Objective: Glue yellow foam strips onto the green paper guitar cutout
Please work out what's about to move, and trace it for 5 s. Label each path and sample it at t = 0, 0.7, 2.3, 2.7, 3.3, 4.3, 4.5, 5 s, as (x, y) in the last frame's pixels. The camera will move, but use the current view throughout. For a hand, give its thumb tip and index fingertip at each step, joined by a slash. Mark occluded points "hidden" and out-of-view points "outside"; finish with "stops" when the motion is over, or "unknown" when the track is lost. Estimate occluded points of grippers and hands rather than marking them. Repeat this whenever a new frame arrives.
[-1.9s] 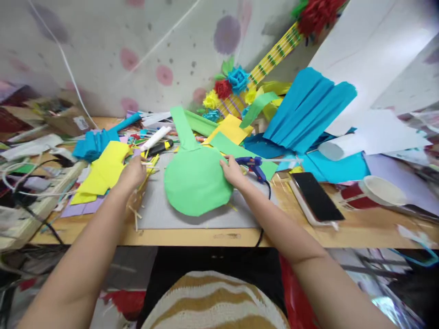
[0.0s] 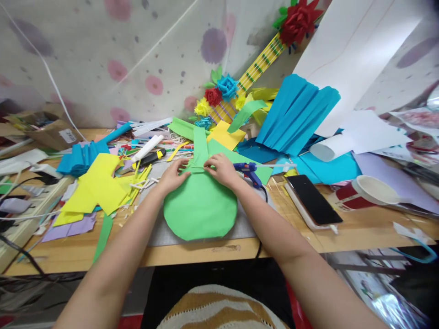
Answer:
thin green paper stick: (198, 168) (209, 168) (209, 170) (208, 168) (209, 168) (186, 170) stops
blue hot glue gun: (248, 170) (248, 170) (248, 170) (246, 168) (250, 164) (217, 166) stops
left hand: (189, 173)/(188, 161) (198, 170)/(200, 170) (200, 171)/(201, 169) (198, 171)/(200, 169) (199, 172)/(200, 169) (188, 170)/(187, 164) (185, 169)/(184, 165) (189, 168)/(188, 164)
right hand: (205, 168)/(205, 168) (223, 176)/(218, 169) (251, 189)/(261, 195) (240, 173)/(244, 170) (242, 168)/(243, 172) (214, 177)/(217, 177) stops

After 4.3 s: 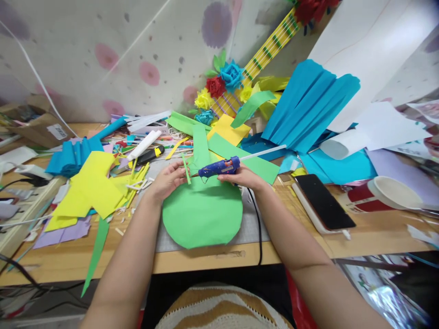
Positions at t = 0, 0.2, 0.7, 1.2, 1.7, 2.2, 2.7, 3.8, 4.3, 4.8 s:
green paper guitar cutout: (202, 206) (202, 206) (202, 206) (202, 206) (202, 206) (202, 206) (202, 206) (207, 196) (222, 185) (236, 173)
thin green paper stick: (187, 170) (184, 169) (187, 169) (188, 170) (191, 172) (191, 174) (192, 175) (177, 162) (197, 174) (193, 146)
blue hot glue gun: (222, 167) (223, 168) (220, 170) (220, 171) (220, 167) (223, 163) (225, 160) (245, 156) (257, 139) (269, 121)
left hand: (188, 170)/(188, 163) (185, 169)/(184, 164) (189, 168)/(188, 164) (190, 169)/(189, 164) (193, 171)/(191, 167) (193, 173)/(192, 168) (195, 174)/(195, 171) (178, 158)/(174, 157) (200, 173)/(200, 169) (197, 146)/(195, 142)
right hand: (217, 178)/(220, 178) (217, 179)/(220, 178) (216, 181)/(218, 181) (216, 181)/(219, 181) (215, 177)/(218, 177) (217, 172)/(217, 169) (219, 168)/(218, 164) (230, 174)/(234, 166) unknown

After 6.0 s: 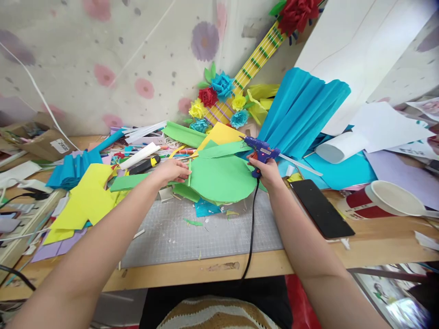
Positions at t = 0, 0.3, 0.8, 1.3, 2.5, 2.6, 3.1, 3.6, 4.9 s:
green paper guitar cutout: (218, 178) (219, 177) (217, 175) (210, 188) (207, 175) stops
thin green paper stick: (190, 173) (191, 172) (188, 167) (181, 186) (176, 173) (182, 174) stops
blue hot glue gun: (261, 151) (260, 152) (250, 154) (249, 165) (240, 153) (238, 154) (233, 158) stops
left hand: (195, 174)/(188, 170) (195, 175)/(188, 167) (191, 168)/(185, 163) (183, 188)/(178, 182) (182, 174)/(171, 166) (186, 176)/(175, 166) (185, 176)/(176, 165) (184, 177)/(176, 168) (183, 177)/(177, 173)
right hand: (249, 159)/(252, 156) (248, 160)/(249, 159) (240, 168)/(242, 162) (238, 175)/(239, 173) (232, 161)/(233, 158) (230, 162)/(233, 161) (226, 166)/(228, 164) stops

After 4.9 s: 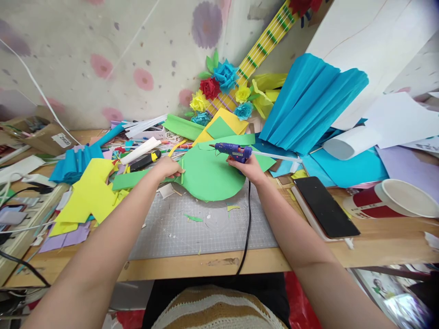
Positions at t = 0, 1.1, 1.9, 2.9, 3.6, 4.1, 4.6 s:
green paper guitar cutout: (210, 174) (210, 174) (210, 174) (210, 174) (192, 165) (179, 159) (174, 161)
blue hot glue gun: (235, 152) (234, 152) (233, 153) (266, 163) (262, 171) stops
white-handled scissors: hidden hidden hidden hidden (231, 156) (221, 155) (217, 151)
wide green paper offcut: hidden hidden hidden (235, 144) (235, 144) (235, 144) (225, 138)
left hand: (184, 172)/(178, 168) (184, 173)/(178, 169) (185, 174)/(179, 169) (176, 169)/(169, 160) unknown
right hand: (227, 161)/(230, 158) (226, 161)/(228, 157) (225, 162)/(228, 158) (258, 170)/(261, 170) (263, 183)/(273, 177) (229, 160)/(226, 158) (225, 156)/(226, 155)

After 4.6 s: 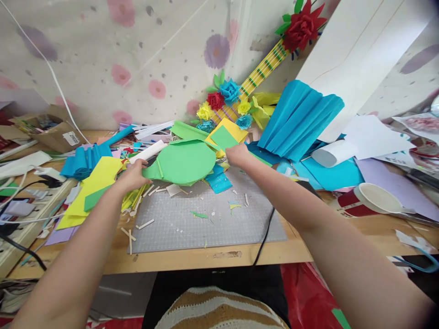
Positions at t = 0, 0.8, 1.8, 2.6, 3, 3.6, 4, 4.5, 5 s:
green paper guitar cutout: (183, 162) (204, 166) (204, 165) (203, 165) (206, 166) stops
white-handled scissors: (221, 155) (209, 172) (206, 171) (207, 168) (215, 168) (212, 169) stops
wide green paper offcut: (230, 143) (237, 149) stops
left hand: (153, 181)/(148, 164) (176, 178)/(175, 164) (175, 180)/(177, 165) (175, 180)/(176, 164) (179, 174)/(184, 171) (182, 174)/(185, 175) stops
right hand: (228, 160)/(229, 159) (216, 174)/(216, 167) (210, 172)/(210, 168) (212, 169)/(213, 165) (217, 172)/(224, 169) (206, 177)/(220, 175) (204, 176)/(219, 175) (204, 177)/(218, 173) (207, 179)/(219, 174)

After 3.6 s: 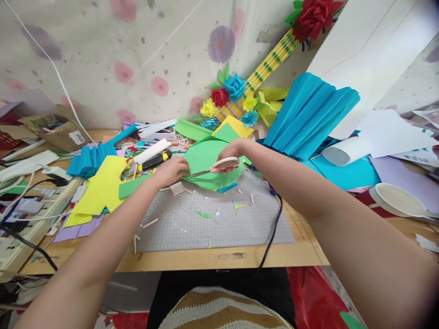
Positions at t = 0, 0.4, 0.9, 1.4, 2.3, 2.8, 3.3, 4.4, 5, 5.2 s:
white-handled scissors: (215, 168) (213, 168) (213, 167) (214, 169) (213, 171) (212, 172) (218, 175) (211, 167) (218, 181) (219, 171)
left hand: (185, 173)/(189, 174) (186, 173)/(189, 176) (186, 172)/(189, 175) (186, 171)/(189, 174) (185, 171)/(189, 174) (186, 172)/(188, 174) (182, 170)/(190, 170) (186, 171)/(188, 173) (180, 168)/(187, 168) (177, 166)/(175, 153)
right hand: (210, 176)/(224, 174) (207, 176)/(223, 174) (208, 177)/(222, 172) (211, 178)/(223, 173) (206, 179)/(223, 178) (205, 180)/(221, 179) (216, 185)/(229, 180) (196, 164)/(209, 161) (220, 193)/(228, 183) (215, 181)/(227, 176)

